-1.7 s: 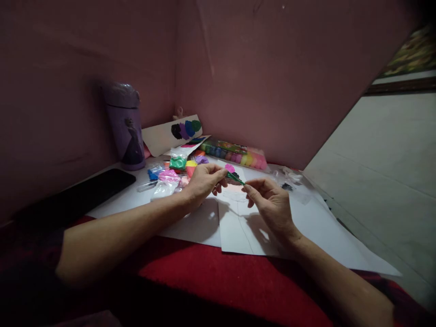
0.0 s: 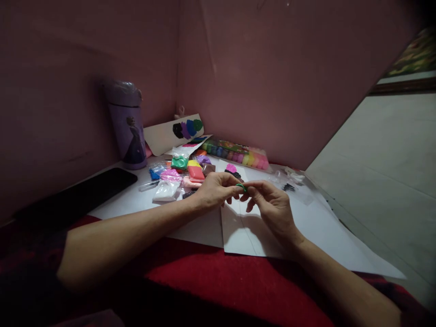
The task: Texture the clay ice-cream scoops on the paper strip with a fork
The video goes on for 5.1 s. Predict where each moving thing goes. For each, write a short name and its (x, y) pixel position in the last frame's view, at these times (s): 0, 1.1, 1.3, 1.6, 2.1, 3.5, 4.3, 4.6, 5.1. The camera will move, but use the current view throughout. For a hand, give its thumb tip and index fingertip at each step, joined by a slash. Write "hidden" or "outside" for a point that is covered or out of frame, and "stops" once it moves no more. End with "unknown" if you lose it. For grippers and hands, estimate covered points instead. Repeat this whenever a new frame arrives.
left hand: (246, 188)/(243, 190) (244, 183)/(245, 185) (247, 187)/(247, 188) (245, 184)/(242, 185) (243, 182)/(240, 185) (252, 189)/(244, 190) (245, 183)/(241, 183) (246, 181)/(243, 181) (247, 189)/(244, 190)
right hand: (245, 189)/(243, 187) (247, 186)/(249, 189) (246, 188)/(245, 191) (243, 192)/(242, 188) (244, 193)/(246, 192) (243, 194)/(246, 191) (250, 186)/(254, 188) (251, 184)/(255, 186) (246, 189)/(248, 190)

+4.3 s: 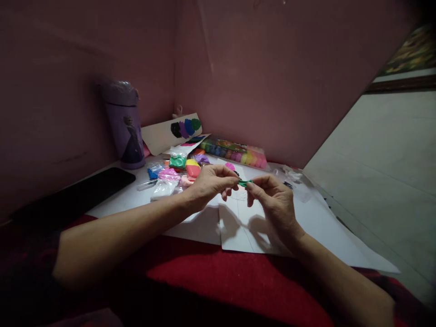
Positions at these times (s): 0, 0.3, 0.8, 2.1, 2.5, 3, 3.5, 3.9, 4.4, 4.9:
left hand: (242, 181)/(238, 181) (243, 179)/(240, 179) (244, 187)/(241, 188) (243, 186)/(240, 191) (242, 187)/(240, 192) (227, 171)/(226, 176) (239, 182)/(239, 185) (246, 189)/(245, 190) (247, 191)/(244, 191) (247, 190)/(240, 191)
right hand: (247, 184)/(251, 186) (248, 181)/(252, 183) (243, 186)/(245, 188) (240, 189)/(241, 189) (240, 189)/(241, 191) (248, 183)/(251, 185) (243, 185)/(245, 188) stops

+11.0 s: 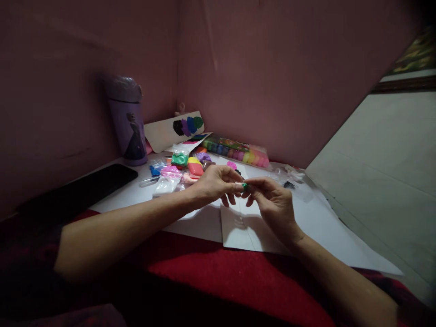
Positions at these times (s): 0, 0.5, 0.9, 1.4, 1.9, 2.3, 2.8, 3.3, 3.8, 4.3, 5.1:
small piece of green clay: (245, 187) (241, 188) (243, 187) (242, 187) (242, 184) (242, 177) (242, 183) (244, 186) (242, 182) stops
left hand: (245, 188)/(243, 184) (243, 187)/(243, 189) (246, 193)/(247, 185) (243, 182)/(243, 185) (245, 186)/(244, 188) (235, 174)/(236, 174) (244, 185)/(242, 188) (245, 184)/(244, 188) (245, 185)/(243, 190) (238, 170)/(236, 175) (245, 185)/(240, 185)
right hand: (246, 186)/(244, 184) (243, 188)/(244, 189) (245, 183)/(248, 187) (243, 185)/(245, 187) (244, 186)/(245, 187) (251, 179)/(252, 180) (242, 188)/(243, 183) (244, 186)/(243, 185) (243, 188)/(242, 187) (247, 184)/(246, 185) (243, 188)/(241, 188)

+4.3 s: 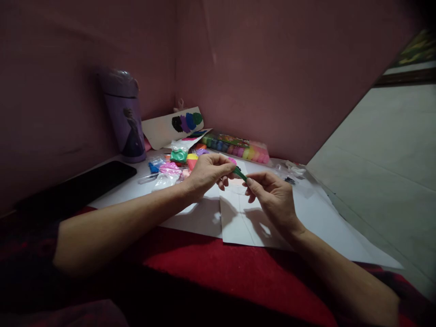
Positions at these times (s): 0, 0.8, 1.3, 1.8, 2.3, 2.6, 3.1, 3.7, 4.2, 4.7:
small piece of green clay: (240, 174) (240, 177) (241, 182) (243, 179) (241, 181) (241, 181) (241, 179) (240, 183) (243, 180) (243, 180)
left hand: (238, 166)/(235, 171) (244, 181)/(239, 181) (243, 178)/(238, 178) (247, 184)/(245, 184) (244, 178)/(241, 182) (242, 177)/(243, 182) (242, 181)/(240, 182) (243, 178)/(241, 182) (245, 181)/(245, 184) (245, 183)/(245, 188)

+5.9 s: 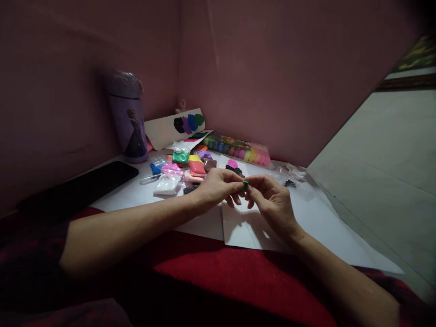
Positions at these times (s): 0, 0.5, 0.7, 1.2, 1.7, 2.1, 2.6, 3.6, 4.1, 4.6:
small piece of green clay: (246, 184) (244, 184) (245, 182) (249, 183) (249, 179) (246, 174) (249, 178) (254, 189) (254, 193) (253, 194)
left hand: (246, 186)/(248, 188) (248, 180)/(242, 186) (248, 182)/(246, 184) (257, 183)/(250, 182) (254, 181)/(250, 180) (252, 178)/(247, 178) (263, 179)/(252, 185) (263, 199)/(260, 195) (264, 202)/(263, 199) (260, 202)/(262, 199)
right hand: (246, 187)/(244, 183) (245, 186)/(244, 181) (248, 181)/(245, 179) (249, 182)/(246, 181) (250, 181)/(246, 180) (251, 180)/(245, 180) (266, 191)/(240, 185) (246, 193)/(240, 184) (247, 197)/(239, 188) (247, 199)/(240, 189)

